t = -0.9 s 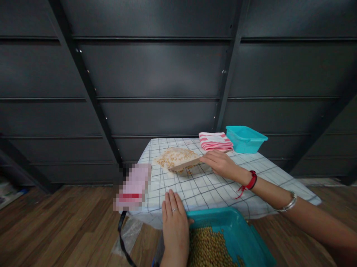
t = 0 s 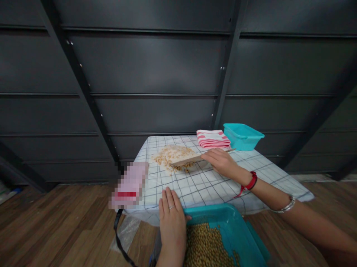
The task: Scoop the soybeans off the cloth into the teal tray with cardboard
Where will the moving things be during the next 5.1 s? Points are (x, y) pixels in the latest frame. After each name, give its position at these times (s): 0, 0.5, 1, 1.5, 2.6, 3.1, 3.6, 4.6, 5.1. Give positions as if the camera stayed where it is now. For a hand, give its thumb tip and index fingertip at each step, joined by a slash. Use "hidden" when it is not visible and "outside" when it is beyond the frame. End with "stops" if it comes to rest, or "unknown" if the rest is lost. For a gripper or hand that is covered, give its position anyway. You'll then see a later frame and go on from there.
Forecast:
brown cardboard sheet: (199, 158) (199, 158) (199, 159) (201, 162) (211, 165) (216, 163) (220, 166) (223, 170) (223, 169)
right hand: (213, 158)/(200, 159) (214, 160)/(201, 160) (213, 160)/(200, 160) (215, 162)/(202, 163) (225, 165)/(212, 165) (232, 163)/(219, 163) (237, 167)/(223, 166) (242, 172)/(226, 171) (240, 169)/(222, 167)

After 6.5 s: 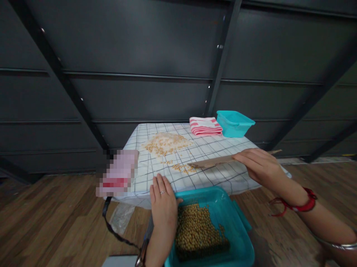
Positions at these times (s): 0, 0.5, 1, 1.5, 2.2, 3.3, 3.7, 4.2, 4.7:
brown cardboard sheet: (229, 159) (232, 155) (228, 150) (226, 151) (214, 146) (218, 146) (210, 147) (212, 150) (210, 145)
right hand: (250, 160)/(231, 159) (249, 156)/(233, 155) (244, 151)/(227, 150) (242, 150)/(225, 150) (230, 142)/(214, 141) (234, 145)/(218, 142) (223, 146)/(209, 144) (228, 148)/(213, 147) (224, 146)/(210, 144)

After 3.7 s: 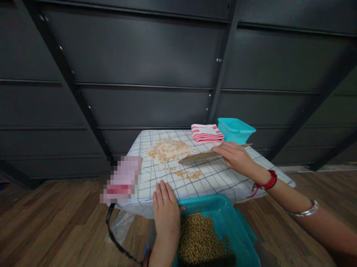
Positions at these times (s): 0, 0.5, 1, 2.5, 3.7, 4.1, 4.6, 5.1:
brown cardboard sheet: (212, 154) (215, 157) (213, 152) (206, 157) (197, 157) (196, 158) (199, 158) (209, 152)
right hand: (225, 153)/(211, 151) (230, 155)/(216, 154) (226, 153)/(212, 151) (216, 153)/(203, 151) (210, 153)/(196, 152) (210, 154)/(196, 154) (212, 153)/(199, 154) (221, 146)/(209, 145)

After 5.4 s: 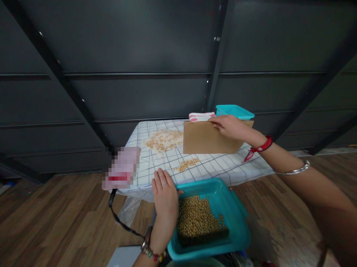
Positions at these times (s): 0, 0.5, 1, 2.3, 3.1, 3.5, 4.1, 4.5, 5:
brown cardboard sheet: (215, 137) (209, 140) (208, 145) (201, 139) (192, 146) (194, 148) (194, 147) (195, 148) (199, 150)
right hand: (214, 125)/(206, 124) (208, 127)/(199, 125) (207, 130)/(198, 131) (201, 125)/(193, 125) (193, 132)/(187, 134) (198, 134)/(187, 133) (199, 137)/(183, 132) (201, 138)/(184, 133) (204, 138)/(186, 133)

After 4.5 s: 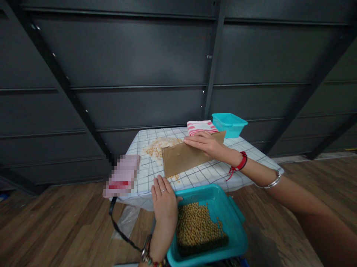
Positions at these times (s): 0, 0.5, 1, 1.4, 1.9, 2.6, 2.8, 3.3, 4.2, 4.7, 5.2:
brown cardboard sheet: (192, 155) (196, 157) (205, 162) (203, 148) (197, 148) (167, 138) (167, 140) (164, 139) (169, 138) (168, 140) (173, 132)
right hand: (198, 145)/(181, 141) (200, 145)/(183, 141) (210, 149)/(191, 147) (209, 140)/(190, 135) (204, 145)/(189, 142) (169, 143)/(165, 144) (171, 144)/(168, 145) (168, 141)/(165, 142) (177, 144)/(174, 146) (173, 148)/(171, 149) (180, 136)/(175, 137)

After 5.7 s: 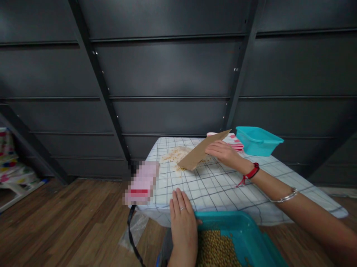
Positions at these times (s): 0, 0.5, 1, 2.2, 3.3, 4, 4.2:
brown cardboard sheet: (202, 150) (201, 153) (207, 154) (212, 159) (219, 163) (222, 166) (224, 168)
right hand: (211, 152)/(204, 153) (209, 158)/(202, 159) (221, 156)/(208, 157) (230, 161)/(215, 160) (239, 167)/(222, 163) (242, 170)/(225, 167) (246, 171)/(228, 168)

